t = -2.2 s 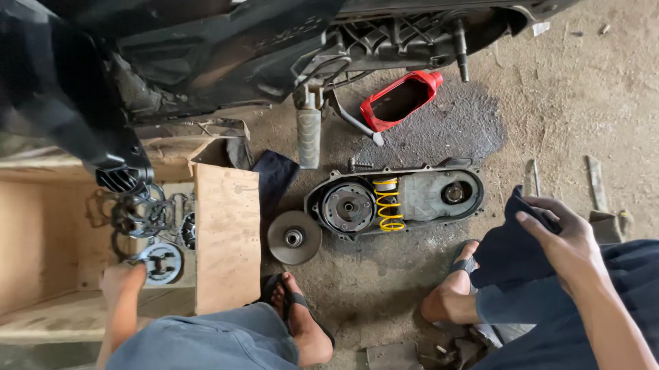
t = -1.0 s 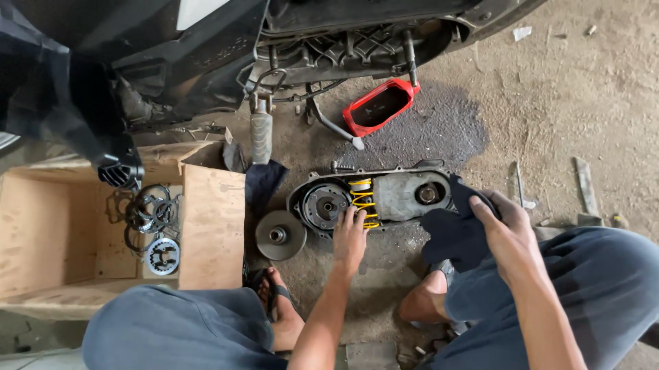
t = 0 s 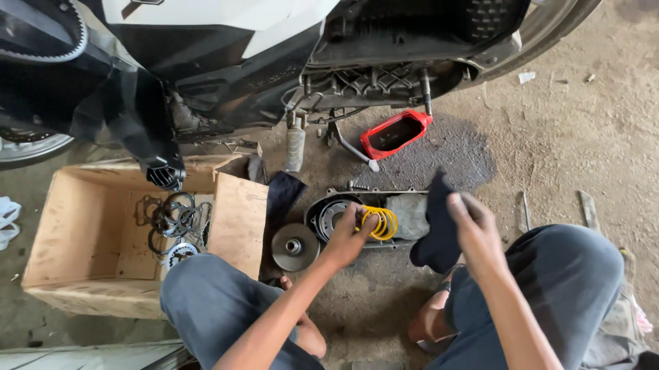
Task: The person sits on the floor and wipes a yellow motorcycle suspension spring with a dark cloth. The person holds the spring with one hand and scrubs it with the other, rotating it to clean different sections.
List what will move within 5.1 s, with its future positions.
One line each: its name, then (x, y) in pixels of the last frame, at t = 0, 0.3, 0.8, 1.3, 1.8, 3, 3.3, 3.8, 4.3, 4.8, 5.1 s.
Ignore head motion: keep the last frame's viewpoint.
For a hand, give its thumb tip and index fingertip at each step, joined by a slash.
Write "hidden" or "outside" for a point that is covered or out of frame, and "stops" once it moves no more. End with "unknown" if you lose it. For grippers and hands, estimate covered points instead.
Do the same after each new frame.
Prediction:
yellow coil spring: (378, 223) (380, 227) (382, 227) (373, 233) (384, 235) (385, 242) (343, 212) (363, 243) (363, 252) (366, 233) (367, 253)
dark navy wiping cloth: (439, 228) (399, 246) (410, 240) (405, 238) (407, 252) (397, 234) (408, 237) (395, 230) (402, 239) (387, 229) (400, 236)
left hand: (377, 217)/(368, 218) (378, 217)/(372, 223) (403, 263)/(381, 208) (392, 251)/(376, 232) (400, 253)/(372, 230) (409, 265)/(389, 254) (374, 220)/(348, 212) (379, 231)/(379, 216) (375, 234)/(376, 221) (381, 255)/(361, 201) (387, 243)/(385, 218)
right hand: (448, 198)/(440, 202) (415, 206)/(413, 214) (419, 213)/(408, 218) (402, 221)/(394, 210) (406, 219)/(403, 221) (396, 217)/(399, 228) (420, 205)/(418, 213) (397, 225)/(383, 215) (396, 236)/(395, 234) (390, 232)/(390, 240) (404, 225)/(398, 233)

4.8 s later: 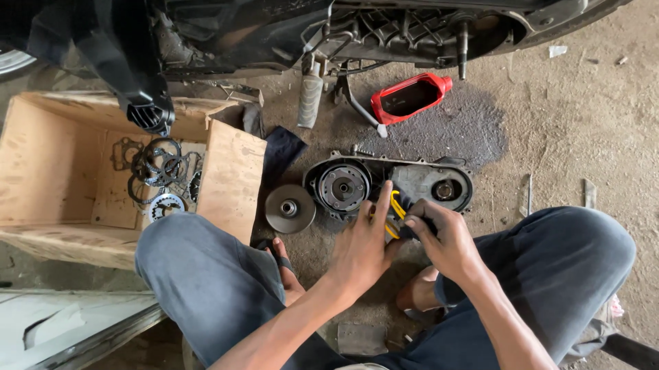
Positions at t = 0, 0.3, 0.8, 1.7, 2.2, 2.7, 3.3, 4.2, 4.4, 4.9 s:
yellow coil spring: (391, 221) (393, 244) (394, 234) (381, 252) (379, 248) (389, 230) (382, 242) (372, 249) (393, 220) (394, 243)
dark navy wiping cloth: (409, 216) (423, 224) (454, 226) (423, 245) (402, 224) (407, 222) (404, 212) (405, 231) (421, 220) (419, 234)
left hand: (399, 244)/(385, 182) (414, 235)/(408, 203) (409, 232)/(410, 200) (398, 240)/(405, 221) (408, 252)/(396, 217) (406, 255)/(386, 215) (420, 254)/(391, 216) (397, 259)/(400, 237) (403, 253)/(393, 214) (427, 263)/(403, 225)
right hand: (412, 219)/(410, 228) (429, 213)/(420, 221) (498, 181)/(457, 192) (426, 224)/(420, 231) (414, 218)/(410, 232) (411, 216)/(415, 235) (416, 215)/(413, 228) (407, 228)/(408, 235) (418, 207)/(421, 213) (431, 203)/(428, 219)

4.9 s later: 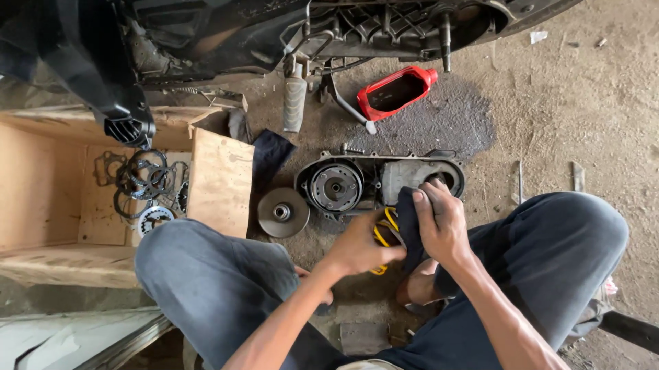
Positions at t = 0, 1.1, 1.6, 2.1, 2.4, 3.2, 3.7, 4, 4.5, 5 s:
yellow coil spring: (386, 236) (384, 235) (386, 229) (383, 218) (378, 225) (369, 246) (380, 218) (377, 222) (378, 229) (375, 224)
dark navy wiping cloth: (410, 226) (406, 223) (405, 226) (402, 224) (396, 224) (396, 236) (395, 212) (447, 191) (386, 216) (406, 219)
left hand: (420, 255)/(395, 218) (394, 260)/(395, 242) (410, 259)/(392, 230) (392, 249)/(377, 213) (394, 253)/(376, 212) (379, 269)/(384, 249) (384, 245)/(367, 213) (394, 241)/(390, 224) (400, 257)/(388, 232) (380, 226)/(383, 204)
right hand: (419, 194)/(418, 211) (418, 202)/(419, 220) (411, 199)/(417, 213) (404, 193)/(411, 214) (400, 197)/(406, 216) (401, 209)/(405, 230) (406, 189)/(405, 201) (503, 168)/(490, 160) (398, 222)/(390, 219) (415, 207)/(411, 201)

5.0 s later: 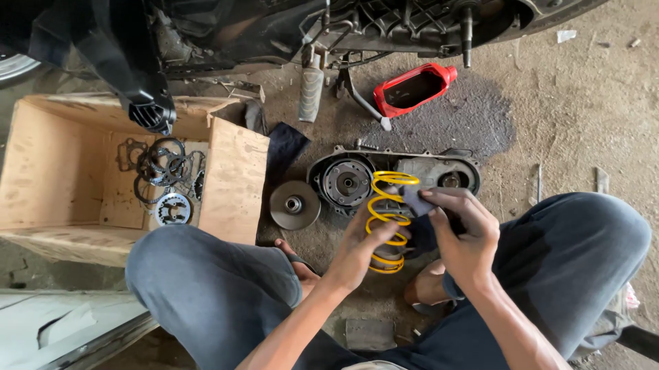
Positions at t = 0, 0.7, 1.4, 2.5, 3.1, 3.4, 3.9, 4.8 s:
yellow coil spring: (389, 222) (410, 244) (400, 238) (389, 227) (385, 231) (381, 249) (387, 227) (386, 225)
dark navy wiping cloth: (420, 218) (425, 227) (422, 227) (414, 250) (409, 245) (409, 251) (407, 240) (403, 240)
left hand: (395, 224)/(397, 202) (420, 234)/(421, 218) (400, 225)/(402, 209) (393, 249)/(372, 207) (393, 259)/(370, 228) (412, 267)/(391, 226) (386, 255)/(370, 223) (374, 245)/(368, 213)
right hand: (430, 206)/(426, 200) (436, 218)/(433, 215) (430, 211)/(429, 207) (407, 222)/(398, 228) (405, 227)/(401, 236) (411, 225)/(399, 232) (405, 223)/(402, 232) (397, 226)/(394, 236)

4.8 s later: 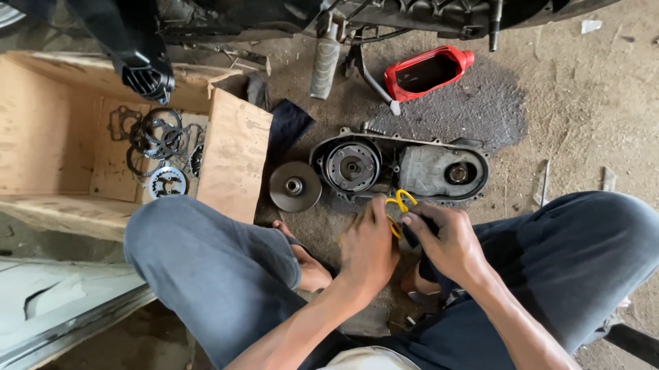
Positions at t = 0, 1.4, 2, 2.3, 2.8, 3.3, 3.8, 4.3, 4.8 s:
yellow coil spring: (398, 218) (396, 241) (407, 245) (413, 235) (415, 224) (409, 222) (413, 223) (407, 223) (417, 225)
dark navy wiping cloth: (417, 234) (439, 243) (437, 236) (439, 234) (478, 232) (450, 236) (451, 243) (443, 220) (430, 227)
left hand: (384, 237)/(382, 204) (418, 234)/(409, 211) (426, 248)/(418, 206) (429, 242)/(423, 209) (434, 244)/(419, 198) (433, 246)/(410, 195) (437, 252)/(416, 197) (422, 247)/(411, 208) (428, 248)/(422, 207)
right hand: (411, 220)/(408, 229) (446, 204)/(433, 208) (433, 223)/(435, 212) (437, 219)/(441, 210) (521, 190)/(519, 192) (457, 224)/(461, 218) (443, 233)/(448, 221) (432, 238)/(437, 231) (434, 237)/(439, 236)

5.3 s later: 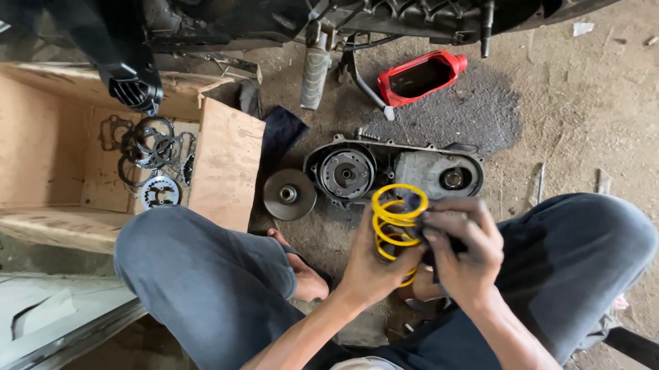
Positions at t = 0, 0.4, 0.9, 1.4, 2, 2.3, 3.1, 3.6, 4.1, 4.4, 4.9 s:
yellow coil spring: (397, 230) (401, 232) (389, 222) (390, 222) (390, 213) (394, 214) (396, 216) (395, 225) (395, 225) (399, 216) (396, 224)
dark navy wiping cloth: (428, 232) (424, 230) (412, 226) (404, 216) (409, 212) (406, 221) (405, 222) (420, 219) (413, 217) (412, 211) (408, 219)
left hand: (417, 251)/(405, 206) (417, 249)/(404, 210) (412, 241)/(389, 205) (410, 242)/(390, 205) (405, 232)/(373, 188) (414, 235)/(386, 191) (411, 240)/(391, 201) (411, 237)/(385, 193) (405, 230)/(393, 198) (400, 221)/(399, 212) (384, 208)/(397, 212)
right hand: (427, 229)/(429, 220) (416, 225)/(430, 219) (412, 224)/(414, 206) (424, 235)/(409, 213) (409, 214)/(418, 210) (418, 216)/(412, 208) (405, 224)/(398, 217) (450, 215)/(425, 202) (422, 211)/(414, 207) stops

